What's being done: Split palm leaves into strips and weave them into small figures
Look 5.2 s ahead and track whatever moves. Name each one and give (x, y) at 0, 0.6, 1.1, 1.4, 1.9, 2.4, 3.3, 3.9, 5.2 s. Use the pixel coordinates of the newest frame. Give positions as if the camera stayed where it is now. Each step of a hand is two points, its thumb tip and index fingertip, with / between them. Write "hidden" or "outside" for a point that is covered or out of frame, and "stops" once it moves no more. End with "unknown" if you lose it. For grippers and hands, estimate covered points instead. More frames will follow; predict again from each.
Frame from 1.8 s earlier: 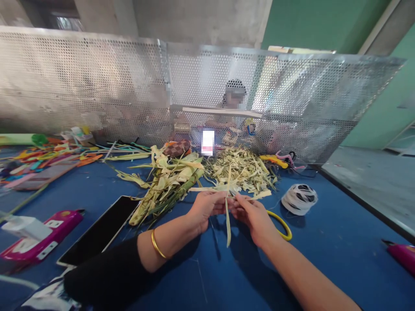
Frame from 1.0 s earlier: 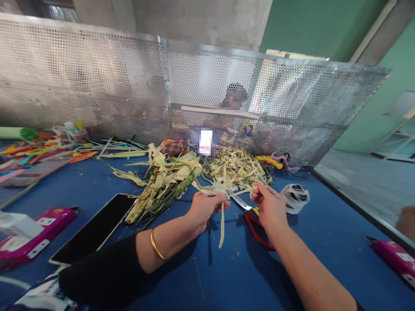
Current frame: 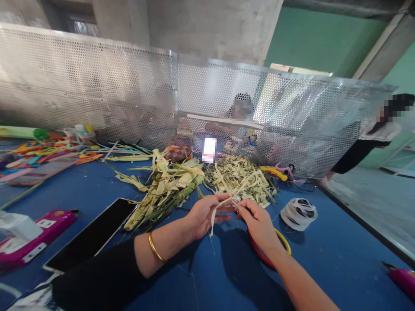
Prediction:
partly woven palm leaf strips: (230, 200) (226, 206) (230, 212) (231, 214) (235, 213) (231, 206) (227, 205) (233, 218) (219, 206)
left hand: (228, 203)/(233, 197) (228, 202)/(228, 204) (237, 212)/(235, 217) (237, 212)/(236, 218) (240, 219)/(240, 216) (236, 206)/(234, 216) (231, 206)/(229, 210) (238, 233)/(236, 242) (226, 202)/(227, 206)
right hand: (238, 207)/(238, 216) (233, 214)/(236, 225) (234, 207)/(234, 212) (238, 203)/(240, 213) (239, 205)/(241, 213) (254, 193)/(244, 200) (232, 213)/(235, 226) (230, 216)/(228, 215) (222, 226)/(213, 218)

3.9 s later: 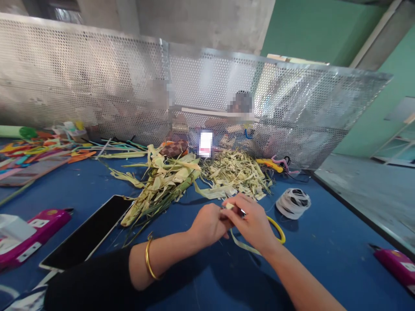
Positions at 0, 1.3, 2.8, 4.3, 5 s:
partly woven palm leaf strips: (230, 212) (216, 200) (222, 201) (223, 204) (228, 206)
left hand: (235, 225)/(233, 235) (223, 196)/(223, 199) (229, 197)/(223, 200) (225, 197)/(223, 197) (227, 208)/(223, 203)
right hand: (226, 209)/(225, 208) (219, 220)/(210, 212) (230, 210)/(222, 209) (225, 208)/(227, 218) (234, 199)/(237, 207)

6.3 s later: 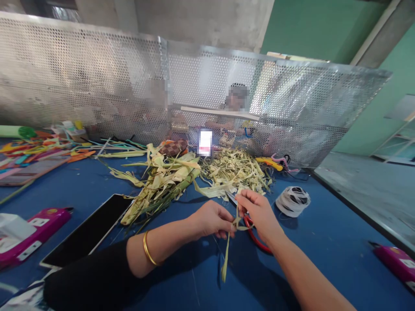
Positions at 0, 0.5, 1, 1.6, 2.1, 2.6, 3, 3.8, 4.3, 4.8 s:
partly woven palm leaf strips: (235, 225) (234, 224) (233, 227) (225, 202) (219, 197) (218, 200) (218, 196) (223, 202) (223, 207) (231, 219)
left hand: (236, 230)/(236, 233) (241, 233)/(236, 238) (243, 231)/(240, 236) (229, 203)/(227, 210) (230, 201)/(226, 203) (224, 195)/(222, 201) (224, 186)/(222, 195) (230, 203)/(225, 210) (229, 210)/(227, 215) (240, 224)/(238, 231)
right hand: (234, 195)/(239, 208) (233, 193)/(235, 204) (232, 195)/(232, 202) (238, 198)/(237, 205) (219, 215)/(215, 214) (211, 237)/(205, 234) (227, 205)/(227, 207) (232, 201)/(229, 208) (235, 201)/(233, 208) (229, 203)/(233, 214)

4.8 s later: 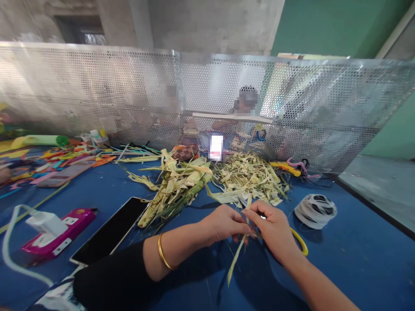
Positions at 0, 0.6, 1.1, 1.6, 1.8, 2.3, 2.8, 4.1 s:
partly woven palm leaf strips: (247, 226) (239, 205) (244, 210) (241, 200) (239, 200) (242, 204) (238, 202) (250, 215)
left hand: (257, 233)/(255, 240) (243, 200)/(242, 211) (250, 204)/(245, 216) (248, 200)/(244, 209) (247, 198)/(245, 203) (249, 207)/(244, 201) (250, 202)/(244, 206) (255, 221)/(251, 229)
right hand: (244, 210)/(249, 222) (241, 214)/(245, 228) (251, 202)/(252, 214) (269, 198)/(266, 200) (244, 215)/(245, 219) (239, 219)/(246, 233) (249, 210)/(248, 218) (252, 205)/(254, 216)

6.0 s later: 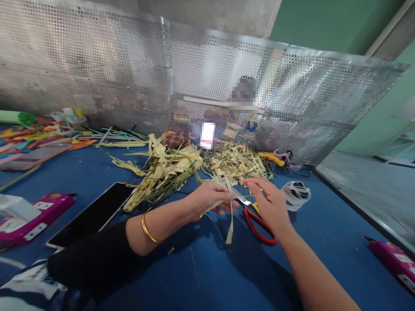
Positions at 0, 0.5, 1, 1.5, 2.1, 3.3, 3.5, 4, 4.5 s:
partly woven palm leaf strips: (230, 195) (224, 187) (223, 188) (225, 193) (225, 192) (221, 192) (222, 193) (223, 190) (224, 190)
left hand: (241, 196)/(236, 201) (233, 185)/(227, 192) (228, 186)/(225, 191) (227, 190)/(225, 195) (228, 188)/(228, 195) (225, 186)/(231, 190) (227, 189)/(231, 191) (225, 187)/(228, 188) (226, 182)/(230, 186)
right hand: (247, 185)/(241, 187) (256, 181)/(252, 178) (233, 199)/(240, 211) (233, 199)/(240, 211) (234, 197)/(236, 203) (229, 204)/(220, 199) (225, 209)/(215, 202) (229, 203)/(221, 201) (234, 202)/(222, 199)

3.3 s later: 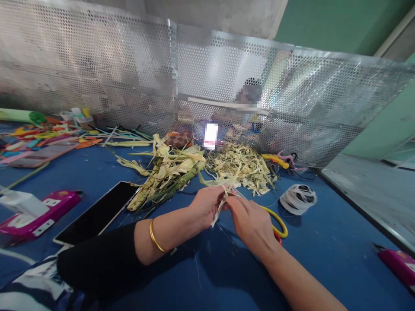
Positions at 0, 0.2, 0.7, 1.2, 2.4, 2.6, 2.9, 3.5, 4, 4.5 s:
partly woven palm leaf strips: (225, 194) (226, 195) (226, 191) (228, 191) (230, 192) (231, 195) (237, 193) (238, 197) (234, 192) (234, 194)
left hand: (229, 187)/(235, 192) (231, 191)/(235, 192) (229, 188)/(232, 190) (230, 183)/(233, 188) (230, 188)/(227, 186) (233, 192)/(228, 191) (237, 198)/(237, 199) (240, 205)/(240, 206) (232, 193)/(232, 192) (231, 195)/(227, 191)
right hand: (233, 206)/(224, 200) (228, 211)/(218, 203) (232, 204)/(224, 203) (238, 204)/(226, 200) (236, 198)/(230, 195) (236, 203)/(226, 201) (242, 196)/(239, 201) (240, 195)/(244, 205) (242, 201)/(236, 203) (242, 199)/(239, 192)

